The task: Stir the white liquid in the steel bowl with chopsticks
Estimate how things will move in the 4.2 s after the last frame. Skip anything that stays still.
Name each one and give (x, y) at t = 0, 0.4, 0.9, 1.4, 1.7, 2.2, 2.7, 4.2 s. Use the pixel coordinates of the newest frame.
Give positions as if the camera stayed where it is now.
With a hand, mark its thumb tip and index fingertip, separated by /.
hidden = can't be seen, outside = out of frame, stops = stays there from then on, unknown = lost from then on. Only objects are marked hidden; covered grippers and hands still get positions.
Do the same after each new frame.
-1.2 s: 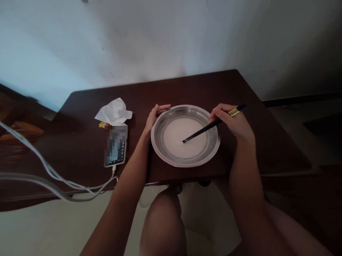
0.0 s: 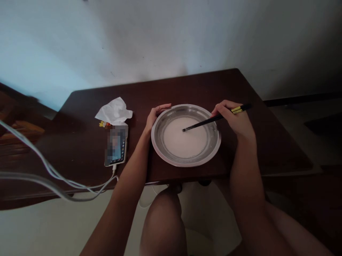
black chopsticks with gold bands: (217, 118) (216, 122) (215, 120) (213, 124) (215, 123) (215, 118) (213, 123) (217, 118)

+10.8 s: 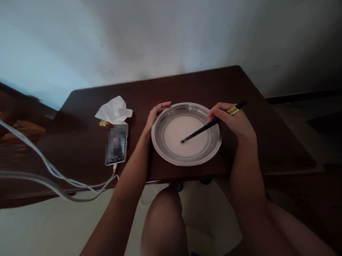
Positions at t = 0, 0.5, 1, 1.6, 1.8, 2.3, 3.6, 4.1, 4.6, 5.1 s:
black chopsticks with gold bands: (214, 122) (218, 117) (214, 122) (218, 122) (220, 117) (217, 120) (208, 117) (208, 113) (215, 114) (214, 121)
right hand: (212, 108)/(211, 117) (216, 104)/(214, 114) (214, 106)/(212, 115) (216, 104)/(213, 114) (219, 102)/(215, 114) (217, 105)/(215, 114) (207, 102)/(207, 111) (205, 98)/(207, 107) (211, 94)/(210, 107) (218, 100)/(214, 112)

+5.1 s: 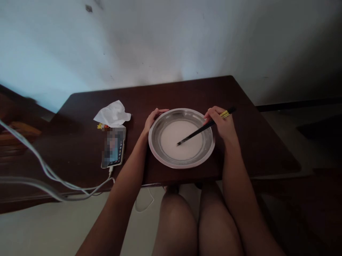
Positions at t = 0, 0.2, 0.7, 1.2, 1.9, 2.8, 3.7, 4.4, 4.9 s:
black chopsticks with gold bands: (207, 126) (211, 125) (206, 124) (211, 124) (207, 126) (214, 124) (213, 120) (212, 124) (215, 120)
right hand: (210, 108)/(207, 118) (212, 107)/(208, 118) (209, 108)/(206, 117) (208, 104)/(206, 115) (209, 110)/(208, 119) (215, 106)/(210, 116) (215, 105)/(211, 114) stops

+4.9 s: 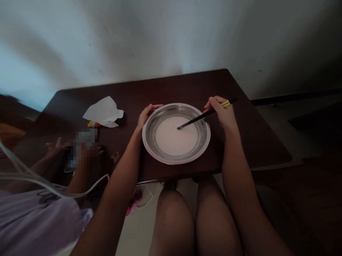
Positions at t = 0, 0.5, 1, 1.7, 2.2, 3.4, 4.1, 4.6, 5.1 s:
black chopsticks with gold bands: (207, 114) (202, 116) (206, 117) (200, 116) (208, 117) (205, 114) (207, 115) (200, 119) (207, 117)
left hand: (152, 103)/(162, 107) (152, 103)/(163, 106) (152, 102)/(163, 106) (152, 102)/(163, 105) (152, 102)/(163, 105) (154, 110)/(162, 108) stops
right hand: (208, 97)/(205, 109) (205, 100)/(203, 110) (206, 99)/(203, 110) (203, 101)/(201, 110) (207, 98)/(205, 110) (207, 98)/(204, 108) (208, 96)/(204, 109) (202, 101)/(200, 111) (206, 98)/(203, 110)

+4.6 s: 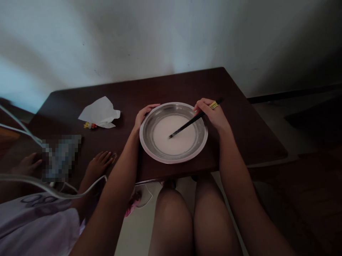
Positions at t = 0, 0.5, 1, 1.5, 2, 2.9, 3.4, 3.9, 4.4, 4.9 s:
black chopsticks with gold bands: (197, 118) (203, 116) (200, 113) (198, 119) (203, 113) (197, 115) (201, 117) (201, 113) (197, 118) (204, 114)

